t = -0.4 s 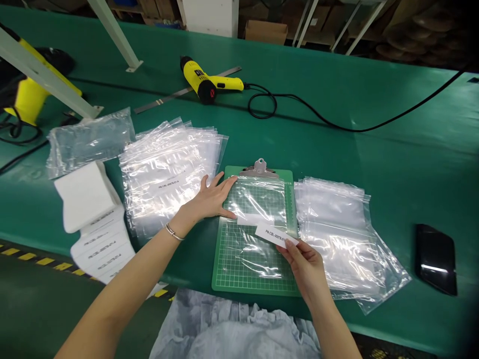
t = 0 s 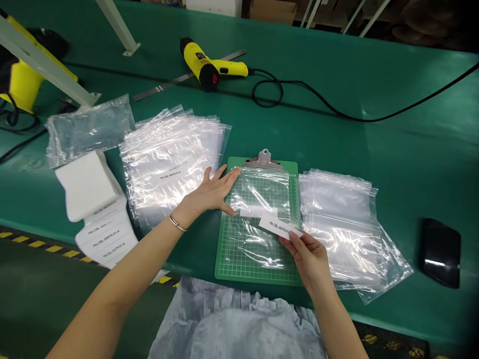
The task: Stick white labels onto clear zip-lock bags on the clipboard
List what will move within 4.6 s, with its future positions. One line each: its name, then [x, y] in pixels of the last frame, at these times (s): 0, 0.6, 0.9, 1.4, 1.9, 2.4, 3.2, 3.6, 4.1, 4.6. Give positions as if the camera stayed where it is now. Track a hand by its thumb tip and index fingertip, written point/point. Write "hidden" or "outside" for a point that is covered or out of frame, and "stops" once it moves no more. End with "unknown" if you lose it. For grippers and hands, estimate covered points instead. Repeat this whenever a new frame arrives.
white printed label: [279, 227] [294, 220] [283, 212] [279, 211] [279, 211] [278, 210] [257, 209] stops
right hand: [290, 232]/[289, 230] [299, 226]/[301, 228] [294, 216]/[296, 215] [289, 215]/[290, 214] [288, 214]/[289, 213] [289, 213]/[290, 212] [267, 207]/[267, 212] stops

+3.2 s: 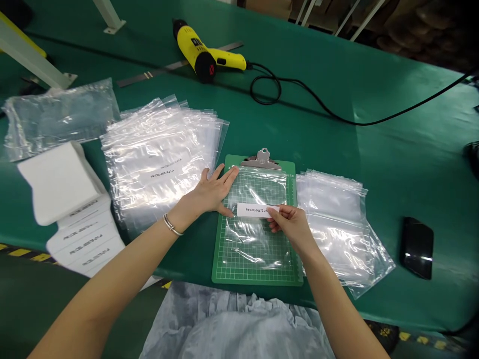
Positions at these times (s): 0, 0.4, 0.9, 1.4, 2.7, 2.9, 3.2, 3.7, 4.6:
left hand: [232, 217]/[241, 167] [232, 218]/[241, 168] [232, 217]/[239, 169] [232, 217]/[239, 168] [241, 225]/[248, 188] [246, 239]/[259, 206] [246, 239]/[257, 215] [247, 238]/[258, 215] [249, 245]/[256, 216]
right hand: [267, 208]/[266, 213] [267, 209]/[266, 213] [266, 210]/[266, 214] [266, 210]/[266, 213] [267, 209]/[264, 216] [266, 209]/[264, 218] [266, 209]/[264, 217] [282, 203]/[277, 200] [271, 225]/[279, 205]

